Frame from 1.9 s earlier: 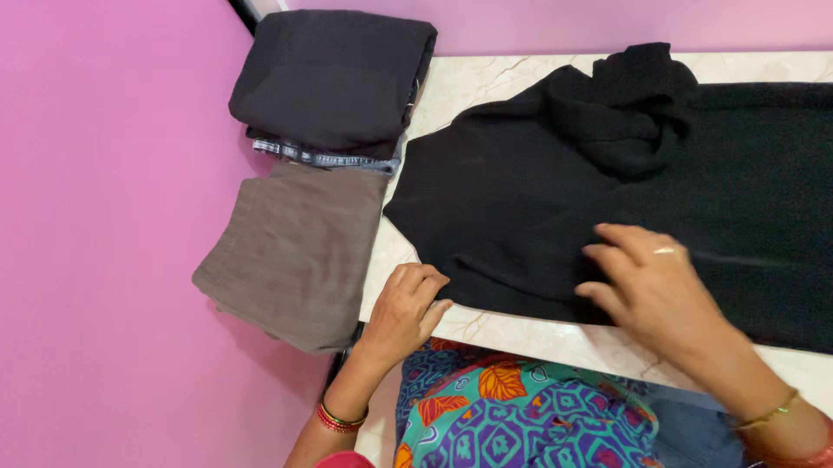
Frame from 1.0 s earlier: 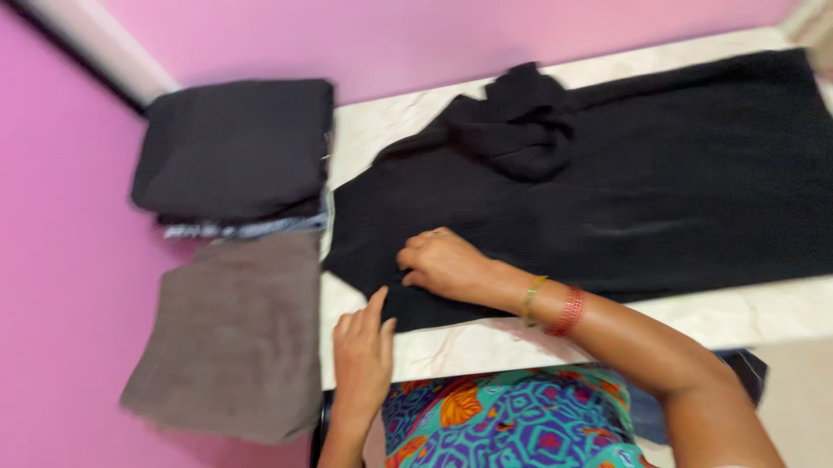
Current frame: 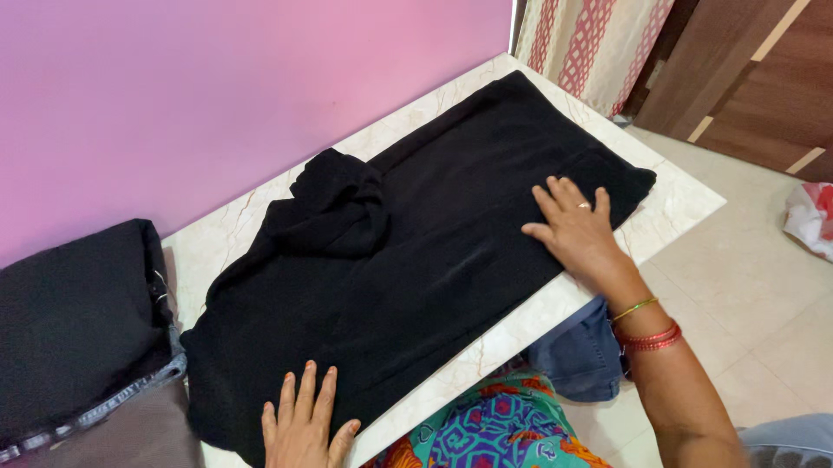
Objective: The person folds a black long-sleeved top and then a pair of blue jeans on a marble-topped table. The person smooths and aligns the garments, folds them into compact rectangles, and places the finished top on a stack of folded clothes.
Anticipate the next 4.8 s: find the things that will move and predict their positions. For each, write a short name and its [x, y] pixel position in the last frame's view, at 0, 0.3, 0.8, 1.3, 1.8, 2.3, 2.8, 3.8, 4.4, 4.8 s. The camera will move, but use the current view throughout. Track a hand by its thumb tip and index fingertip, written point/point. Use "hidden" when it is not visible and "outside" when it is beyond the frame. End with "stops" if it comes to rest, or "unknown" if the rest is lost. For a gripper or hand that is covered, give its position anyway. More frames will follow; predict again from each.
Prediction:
black long-sleeved top: [423, 254] [427, 256] [415, 256] [415, 256] [413, 262] [390, 273] [388, 282] [381, 290] [371, 289] [369, 292]
left hand: [354, 418]/[330, 370] [345, 371]/[322, 324] [389, 361]/[366, 306] [387, 323]/[360, 300] [336, 287]/[329, 279] [218, 296]/[229, 261] [266, 433]/[324, 363] [250, 266]/[221, 253] [241, 254]/[231, 252] [276, 268]/[247, 254]
right hand: [526, 227]/[539, 188] [600, 178]/[623, 170] [535, 199]/[553, 163] [381, 199]/[387, 163] [330, 178]/[347, 172] [275, 340]/[264, 314] [346, 230]/[325, 224] [341, 219]/[336, 217] [333, 225]/[336, 217] [331, 211]/[332, 205]

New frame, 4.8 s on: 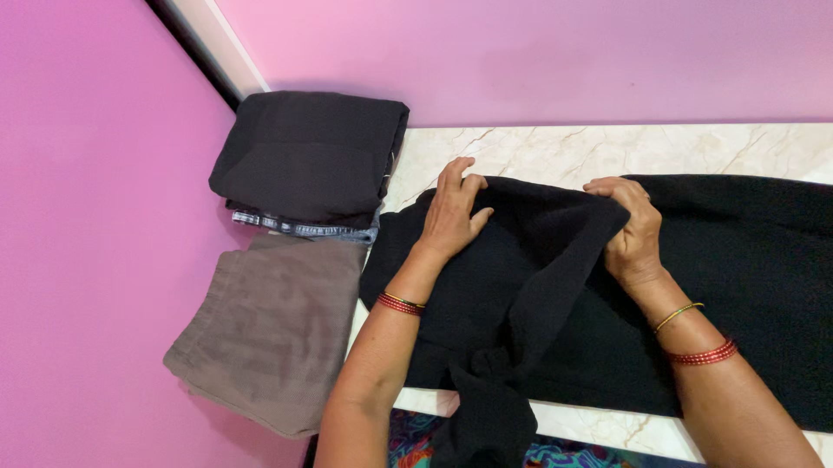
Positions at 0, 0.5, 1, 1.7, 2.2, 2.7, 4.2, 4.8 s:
black long-sleeved top: [605, 299] [596, 298] [595, 300] [599, 300] [595, 300] [602, 304] [644, 297] [660, 298]
left hand: [490, 212]/[481, 186] [484, 209]/[477, 176] [478, 200]/[469, 189] [443, 176]/[443, 178] [473, 193]/[449, 152] [455, 200]/[448, 177] [487, 240]/[497, 223] [474, 263]/[492, 252]
right hand: [593, 198]/[591, 192] [618, 195]/[602, 194] [623, 194]/[603, 197] [604, 199]/[594, 200] [598, 196]/[588, 197] [577, 246]/[560, 229] [773, 195]/[769, 193] outside

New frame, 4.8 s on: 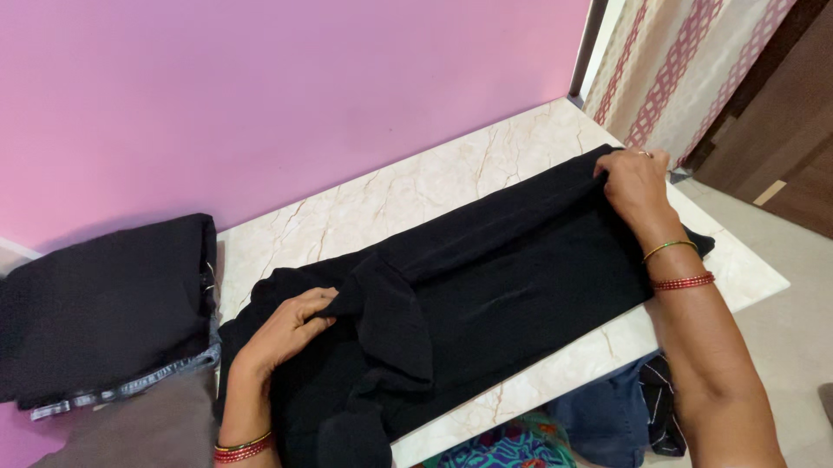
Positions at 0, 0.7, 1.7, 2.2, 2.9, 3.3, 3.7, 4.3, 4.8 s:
black long-sleeved top: [462, 286] [460, 286] [476, 287] [476, 287] [490, 283] [487, 280] [477, 292] [489, 271] [498, 280]
left hand: [331, 325]/[344, 306] [343, 292]/[345, 260] [346, 292]/[350, 252] [517, 262]/[504, 219] [468, 239]/[466, 238] [463, 230]/[460, 231] [499, 248]/[492, 230] [474, 237]/[474, 236] [494, 258]/[482, 242]
right hand: [613, 177]/[598, 178] [514, 201]/[537, 169] [539, 210]/[561, 176] [531, 214]/[544, 186] [643, 183]/[653, 167] [649, 179]/[648, 170] [534, 211]/[551, 184] [637, 174]/[643, 158] [542, 222]/[558, 189]

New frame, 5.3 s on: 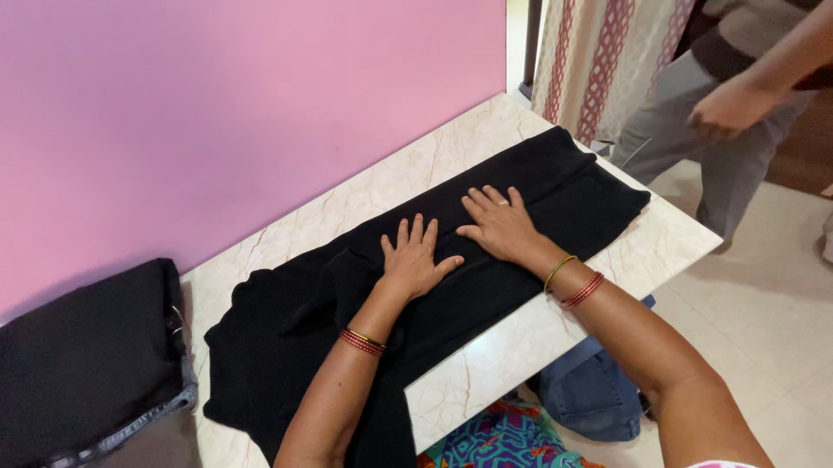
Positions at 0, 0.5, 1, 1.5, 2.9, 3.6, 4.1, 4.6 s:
black long-sleeved top: [436, 279] [436, 279] [415, 291] [426, 291] [403, 307] [406, 304] [410, 299] [399, 301]
left hand: [462, 261]/[433, 221] [397, 369]/[366, 312] [343, 350]/[349, 325] [314, 317]/[308, 297] [313, 312]/[303, 298] [319, 324]/[302, 302] [315, 321]/[301, 295] [310, 314]/[304, 304]
right hand: [462, 232]/[468, 198] [490, 218]/[500, 188] [400, 347]/[394, 296] [420, 275]/[417, 262] [489, 310]/[451, 282] [521, 302]/[543, 260] [542, 257]/[563, 222] [684, 193]/[677, 189]

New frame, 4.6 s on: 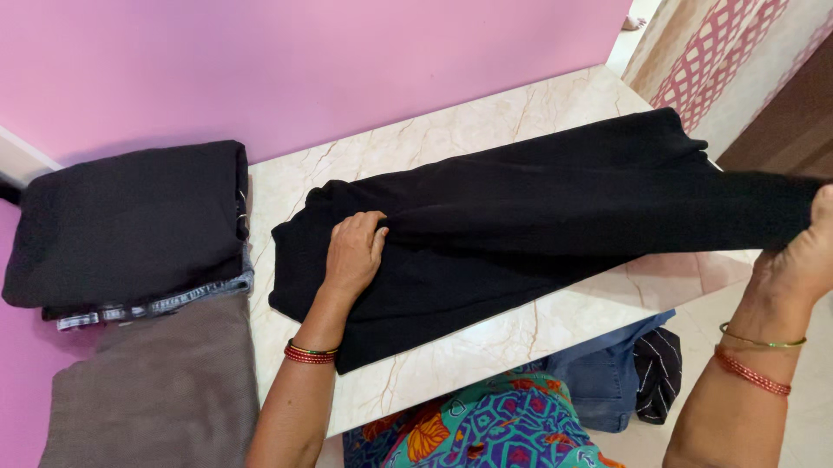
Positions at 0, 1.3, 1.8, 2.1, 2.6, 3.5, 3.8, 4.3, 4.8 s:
black long-sleeved top: [488, 234] [500, 219] [491, 211] [496, 212] [498, 219] [508, 228] [508, 231] [509, 227] [518, 227]
left hand: [387, 229]/[382, 218] [413, 149]/[409, 155] [403, 156]/[397, 150] [403, 156]/[400, 148] [415, 161]/[409, 148] [420, 185]/[406, 167] [338, 200]/[312, 188] [328, 197]/[321, 183] [442, 204]/[432, 169]
right hand: [821, 192]/[814, 186] [750, 169]/[807, 126] [665, 124]/[678, 108] [660, 129]/[670, 116] [640, 135]/[651, 116] [605, 166]/[631, 150] [603, 171]/[631, 159] [605, 171]/[632, 157] [604, 167]/[632, 148]

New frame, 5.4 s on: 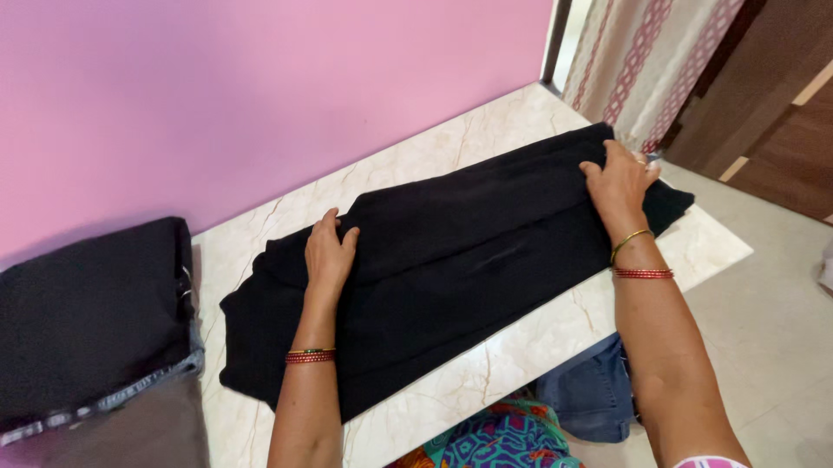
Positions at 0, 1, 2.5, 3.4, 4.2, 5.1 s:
left hand: [354, 229]/[334, 210] [421, 253]/[405, 220] [415, 239]/[396, 210] [309, 387]/[282, 349] [310, 382]/[304, 372] [340, 361]/[313, 321]
right hand: [583, 164]/[608, 142] [509, 187]/[521, 161] [532, 199]/[552, 161] [583, 252]/[581, 228] [558, 297]/[577, 242] [572, 214]/[592, 187]

